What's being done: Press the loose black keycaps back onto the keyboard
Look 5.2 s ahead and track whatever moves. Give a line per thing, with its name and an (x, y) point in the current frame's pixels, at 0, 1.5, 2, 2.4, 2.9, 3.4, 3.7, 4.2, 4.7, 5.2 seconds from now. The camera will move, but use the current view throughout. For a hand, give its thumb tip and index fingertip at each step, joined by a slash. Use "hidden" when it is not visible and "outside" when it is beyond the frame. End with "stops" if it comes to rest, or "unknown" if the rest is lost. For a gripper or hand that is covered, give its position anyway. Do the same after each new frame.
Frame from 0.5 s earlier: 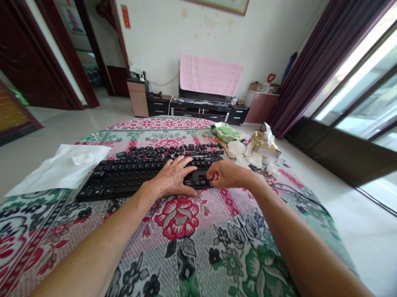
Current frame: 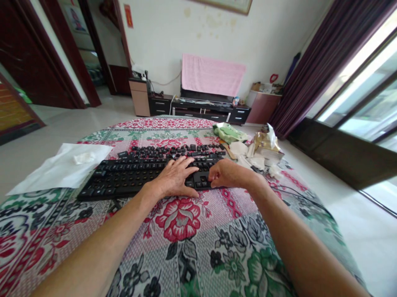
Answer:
black keycap: hidden (209, 151) (214, 152) (219, 174) (219, 183) (220, 184) (221, 184) (219, 184) hidden hidden
right hand: (215, 184)/(211, 183) (215, 155)/(210, 153) (218, 154)/(215, 154) (225, 175)/(219, 176) (224, 184)/(220, 185) (224, 183)/(224, 185) (224, 183)/(226, 185) (223, 184)/(225, 184) (229, 158)/(227, 160) (220, 157)/(221, 157)

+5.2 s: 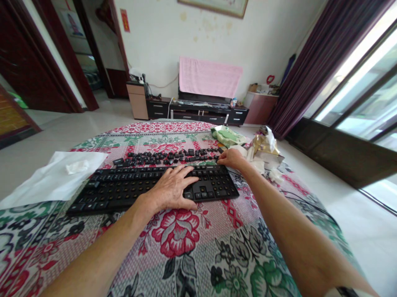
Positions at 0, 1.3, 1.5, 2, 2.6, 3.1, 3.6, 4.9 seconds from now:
black keycap: (218, 160) (218, 162) (209, 164) (195, 168) (192, 169) (190, 170) (190, 170) (221, 177)
left hand: (195, 209)/(198, 180) (195, 204)/(197, 177) (202, 189)/(199, 171) (193, 172)/(196, 162) (192, 169)/(192, 159) (190, 169)/(192, 162) (190, 170)/(189, 162) (198, 181)/(203, 176)
right hand: (219, 162)/(220, 162) (220, 163)/(216, 166) (213, 168)/(209, 169) (203, 172)/(197, 170) (198, 172)/(191, 169) (196, 174)/(188, 171) (193, 174)/(191, 170) (229, 182)/(223, 183)

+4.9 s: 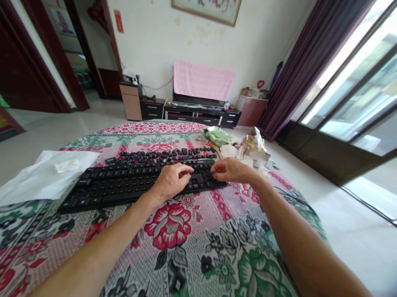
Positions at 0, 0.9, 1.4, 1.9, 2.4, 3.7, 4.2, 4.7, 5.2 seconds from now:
black keycap: (212, 173) (219, 181) (218, 181) (218, 182) hidden hidden hidden hidden hidden
wide black keycap: (110, 161) (110, 161) (110, 161) (110, 161) (110, 161) hidden hidden (105, 158) (114, 173)
left hand: (189, 177)/(195, 172) (215, 189)/(221, 183) (214, 188)/(221, 182) (215, 188)/(220, 185) (152, 167)/(155, 161) (113, 157)/(117, 158) (114, 164)/(114, 164) (97, 161)/(98, 162) (105, 173)/(113, 173)
right hand: (219, 178)/(214, 178) (225, 184)/(220, 186) (225, 183)/(217, 184) (223, 183)/(220, 184) (195, 160)/(190, 158) (167, 166)/(162, 165) (168, 170)/(162, 170) (167, 170)/(162, 170) (117, 174)/(113, 171)

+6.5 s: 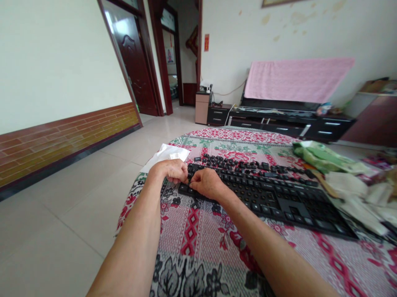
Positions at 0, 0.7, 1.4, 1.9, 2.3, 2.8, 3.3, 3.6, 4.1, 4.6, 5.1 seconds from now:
black keycap: hidden hidden (210, 163) (210, 162) (216, 159) (216, 163) (210, 168) (197, 183) stops
left hand: (187, 183)/(185, 181) (203, 161)/(203, 161) (209, 166)/(210, 163) (209, 166)/(209, 164) (210, 161)/(212, 161) (215, 162)/(216, 162) (210, 164)/(208, 165) (202, 164)/(199, 165) stops
right hand: (193, 184)/(193, 186) (228, 162)/(225, 167) (230, 165)/(226, 167) (230, 165)/(227, 168) (219, 159)/(215, 162) (217, 162)/(216, 161) (211, 171)/(210, 168) (200, 185)/(196, 183) (199, 187)/(199, 187) stops

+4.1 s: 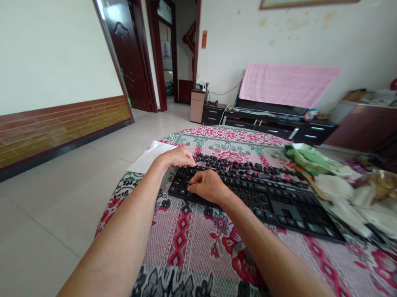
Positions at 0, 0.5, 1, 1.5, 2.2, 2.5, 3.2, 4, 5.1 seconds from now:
black keycap: hidden hidden hidden hidden hidden hidden (208, 163) (197, 187) (195, 188)
right hand: (191, 189)/(191, 188) (190, 190)/(191, 189) (191, 187)/(191, 189) (191, 185)/(192, 189) (191, 186)/(191, 189) (204, 172)/(200, 175) (208, 165)/(209, 165) (199, 189)/(198, 188) (199, 191)/(199, 190)

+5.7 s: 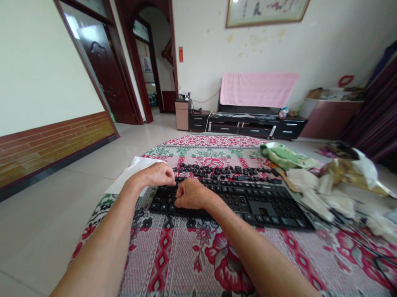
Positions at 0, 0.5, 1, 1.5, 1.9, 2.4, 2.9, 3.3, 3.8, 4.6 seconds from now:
left hand: (174, 183)/(172, 184) (173, 200)/(168, 199) (172, 201)/(170, 200) (172, 201)/(171, 200) (173, 194)/(171, 195) (176, 173)/(177, 174) (179, 174)/(180, 177) stops
right hand: (180, 203)/(180, 205) (179, 204)/(181, 205) (178, 203)/(180, 205) (179, 202)/(180, 205) (179, 201)/(179, 203) (195, 200)/(187, 199) (197, 204)/(189, 203) (197, 205)/(189, 203) (199, 198)/(192, 197) (197, 175)/(196, 173)

